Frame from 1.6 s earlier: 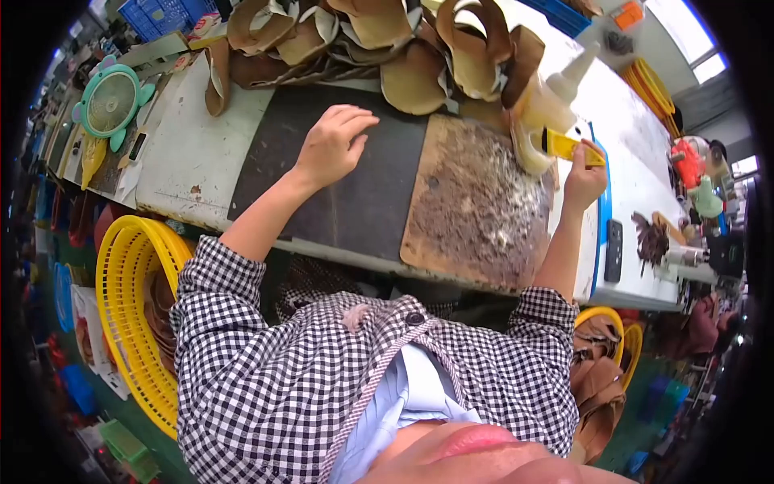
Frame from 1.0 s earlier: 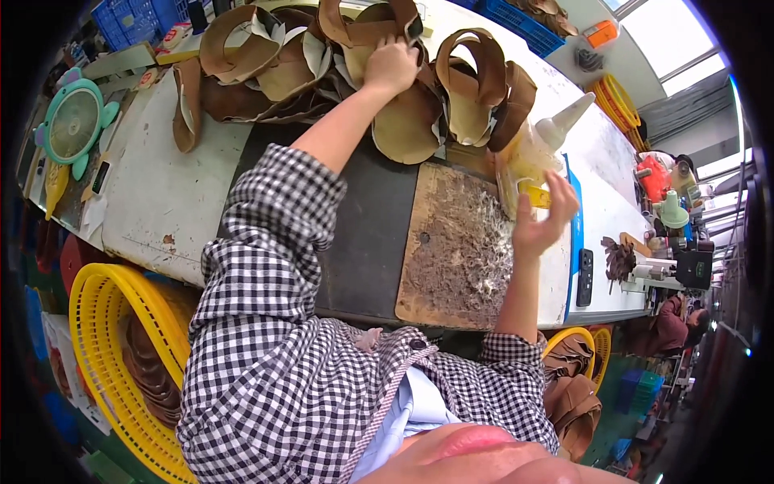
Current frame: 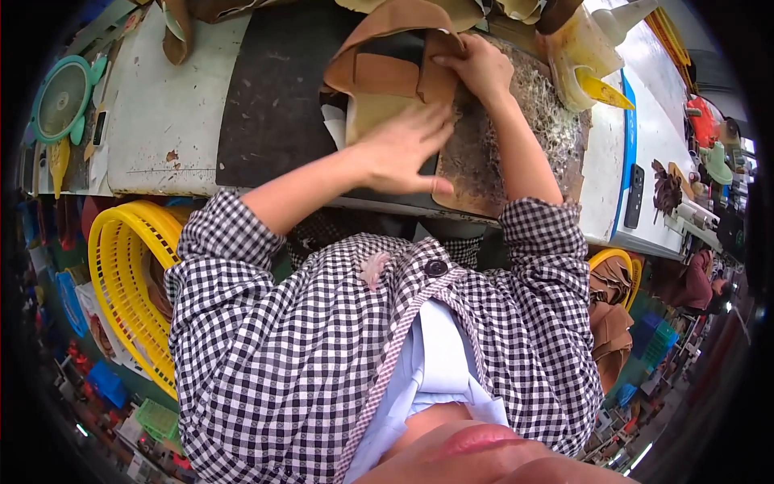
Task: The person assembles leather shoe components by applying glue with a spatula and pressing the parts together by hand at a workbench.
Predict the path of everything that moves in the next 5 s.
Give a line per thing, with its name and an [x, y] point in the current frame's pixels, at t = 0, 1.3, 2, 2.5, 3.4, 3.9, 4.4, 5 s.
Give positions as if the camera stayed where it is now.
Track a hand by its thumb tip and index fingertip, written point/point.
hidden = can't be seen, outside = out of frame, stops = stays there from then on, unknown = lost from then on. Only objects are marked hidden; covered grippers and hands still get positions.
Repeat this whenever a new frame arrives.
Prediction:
brown leather shoe upper: [389, 79] [171, 103] [169, 109] [169, 109] hidden hidden hidden hidden
brown leather shoe upper: hidden outside [391, 85] [382, 87] [186, 104] [163, 111] stops
brown leather shoe upper: hidden hidden hidden hidden hidden outside [371, 95] [354, 91]
left hand: [445, 193]/[449, 120] [183, 43]/[155, 33] [433, 152]/[438, 90] [339, 21]/[333, 14] [146, 101]/[125, 90] [317, 47]/[330, 41] [419, 179]/[419, 92] [310, 21]/[310, 6]
right hand: [439, 61]/[451, 44] outside [448, 53]/[470, 48] [370, 89]/[366, 52] [377, 157]/[362, 127] [436, 80]/[447, 36] [415, 61]/[433, 49] [358, 64]/[362, 41]

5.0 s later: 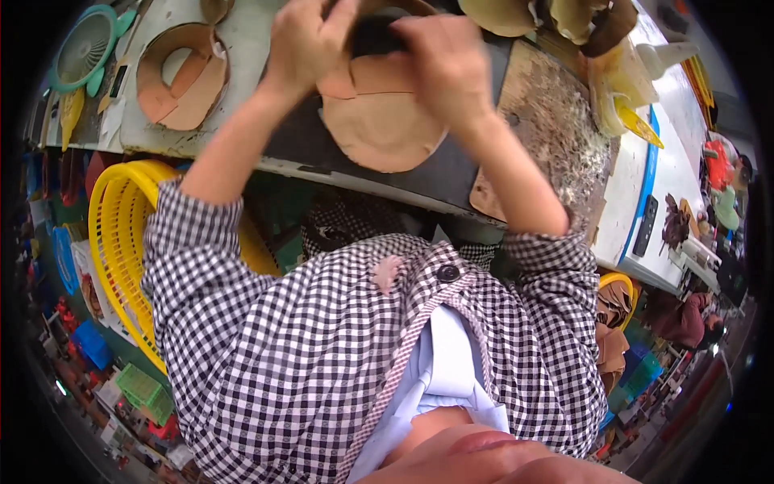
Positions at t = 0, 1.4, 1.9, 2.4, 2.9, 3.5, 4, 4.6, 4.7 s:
brown leather shoe upper: [381, 85] [175, 72] [175, 72] [175, 72] [175, 72] [175, 72] hidden hidden hidden
brown leather shoe upper: hidden outside [360, 60] [430, 87] [425, 84] [332, 48] [185, 64] stops
brown leather shoe upper: hidden hidden [240, 2] [240, 2] [240, 2] [240, 2] outside [368, 69] [374, 71]
left hand: [355, 3]/outside outside [403, 74]/[404, 39] [396, 78]/[411, 64] [341, 58]/[358, 39] [219, 17]/outside outside [430, 119]/[428, 79] [396, 138]/[410, 98]
right hand: [397, 55]/[406, 31] [392, 143]/[379, 112] [405, 47]/[419, 35] [457, 38]/[457, 16] [387, 202]/[383, 101] [453, 203]/[433, 141] [409, 176]/[394, 144] [398, 33]/[407, 12] [429, 32]/[434, 23]

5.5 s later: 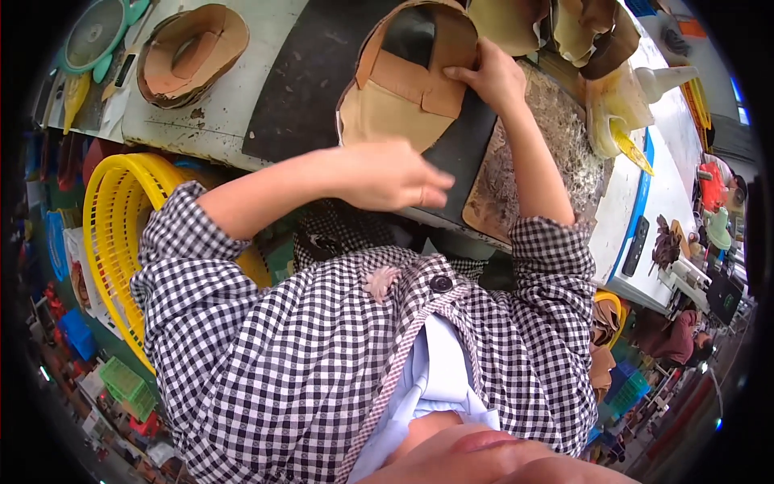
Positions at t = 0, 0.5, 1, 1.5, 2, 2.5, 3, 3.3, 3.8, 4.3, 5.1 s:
brown leather shoe upper: [408, 82] [315, 74] [187, 54] [187, 54] [187, 54] [187, 54] [187, 54] [187, 54] [187, 54] hidden hidden
brown leather shoe upper: hidden hidden hidden [422, 74] [424, 82] [414, 73] [416, 69] [413, 70] [392, 56] [189, 46] [199, 49]
left hand: [425, 205]/[437, 187] [286, 0]/outside outside [395, 170]/[407, 127] [446, 177]/[462, 105] [384, 22]/[371, 5] [372, 23]/[373, 11] [374, 20]/[374, 9] [328, 6]/outside [161, 62]/[140, 66] [397, 34]/[419, 26]
right hand: [448, 73]/[471, 53] [376, 245]/[356, 202] [393, 154]/[385, 134] [465, 69]/[485, 44] [469, 76]/[490, 49] [346, 106]/[372, 44] [371, 185]/[362, 111] [351, 174]/[349, 104] [416, 186]/[416, 136] [445, 162]/[441, 139] [479, 123]/[498, 86]

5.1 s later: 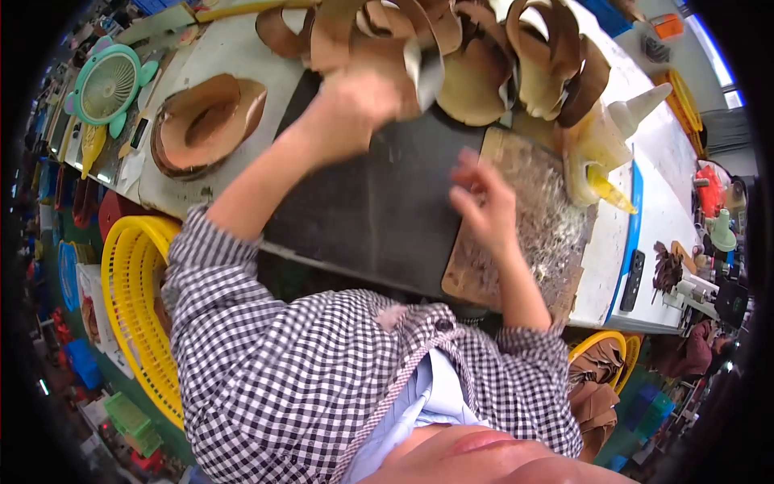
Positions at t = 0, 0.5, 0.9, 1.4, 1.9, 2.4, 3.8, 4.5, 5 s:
brown leather shoe upper: [375, 54] [391, 157] [385, 163] [391, 155] [384, 169] [257, 113] [188, 312] hidden hidden
brown leather shoe upper: hidden hidden hidden hidden hidden hidden [303, 62] [303, 21] [326, 26]
left hand: [371, 117]/[391, 106] [414, 249]/[416, 174] [439, 234]/[443, 169] [462, 268]/[465, 204] [341, 111]/[341, 92] [187, 99]/[178, 95] [128, 304]/[116, 285] [350, 46]/[338, 27] [335, 69]/[362, 48]
right hand: [448, 194]/[465, 155] [440, 154]/[452, 137] [434, 149]/[451, 126] [428, 141]/[443, 120] [344, 250]/[347, 175] [420, 257]/[410, 229] [406, 218]/[398, 208] [396, 251]/[385, 234] [439, 185]/[441, 155]

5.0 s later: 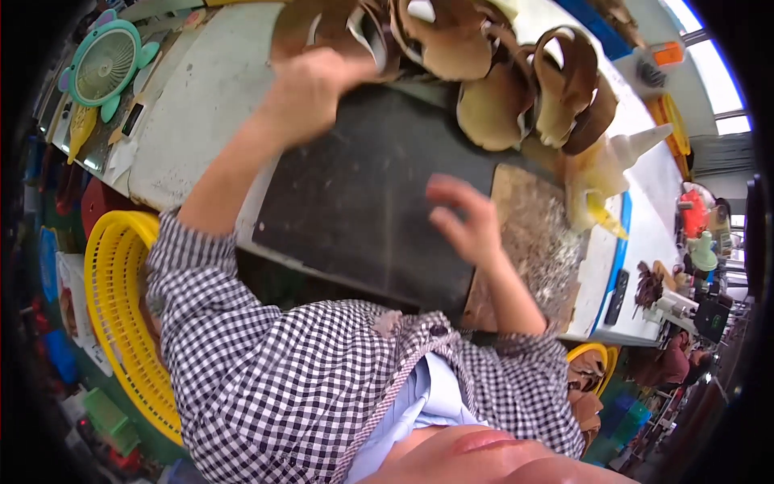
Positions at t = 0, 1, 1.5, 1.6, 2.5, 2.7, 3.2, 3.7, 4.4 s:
brown leather shoe upper: [333, 39] [357, 170] [351, 174] [351, 172] [220, 147] [220, 147] [220, 147] [220, 147] hidden
brown leather shoe upper: hidden hidden hidden hidden [376, 186] [375, 191] [383, 187] [374, 188] [205, 160]
left hand: [335, 85]/[366, 67] [409, 300]/[423, 230] [324, 112]/[327, 97] [321, 111]/[323, 94] [378, 274]/[397, 209] [413, 278]/[425, 205] [428, 273]/[443, 243] [347, 117]/[350, 93] [392, 75]/[420, 39]
right hand: [424, 217]/[430, 187] [405, 149]/[417, 128] [307, 251]/[303, 188] [310, 273]/[295, 227] [414, 162]/[432, 140] [420, 163]/[429, 149] [420, 154]/[437, 134] [333, 289]/[328, 209] [367, 268]/[361, 246]

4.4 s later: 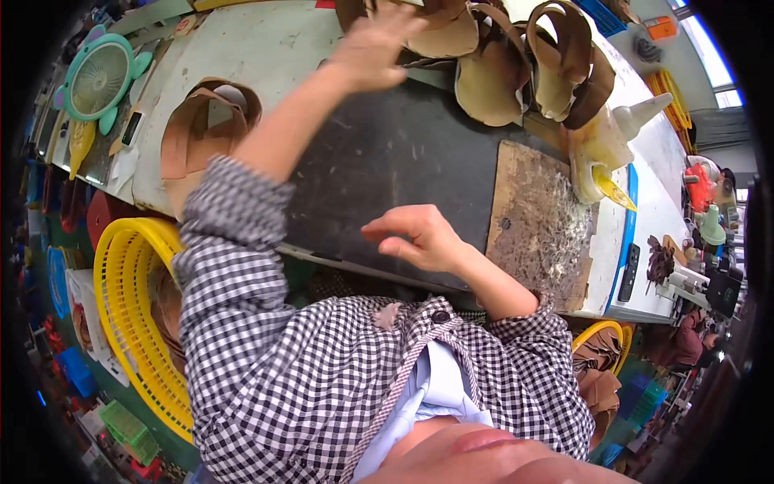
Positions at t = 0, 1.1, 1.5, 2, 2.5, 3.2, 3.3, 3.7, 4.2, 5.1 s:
brown leather shoe upper: [369, 18] [399, 171] [403, 164] [203, 188] [198, 127] [198, 127] [198, 127] [198, 127] [198, 127] hidden
brown leather shoe upper: hidden hidden hidden hidden [392, 34] [369, 151] [371, 160] [378, 153] [352, 166] [197, 137]
brown leather shoe upper: [491, 73] [491, 73] [491, 73] [491, 73] [491, 73] [491, 73] [491, 73] [491, 73] [491, 73] [381, 117]
left hand: [389, 59]/[414, 22] [365, 115]/[357, 79] [366, 115]/[364, 92] [168, 143]/[164, 122] [316, 21]/outside [375, 105]/[368, 73] [399, 116]/[394, 82] [430, 204]/[433, 166] [338, 85]/[348, 68] [459, 166]/[432, 96]
right hand: [379, 249]/[372, 228] [354, 209]/[365, 152] [344, 280]/[337, 193] [378, 319]/[350, 280] [388, 261]/[376, 235] [418, 138]/[424, 119] [419, 139]/[426, 114] [421, 116]/[444, 110] [341, 253]/[332, 185] [449, 74]/[445, 66]

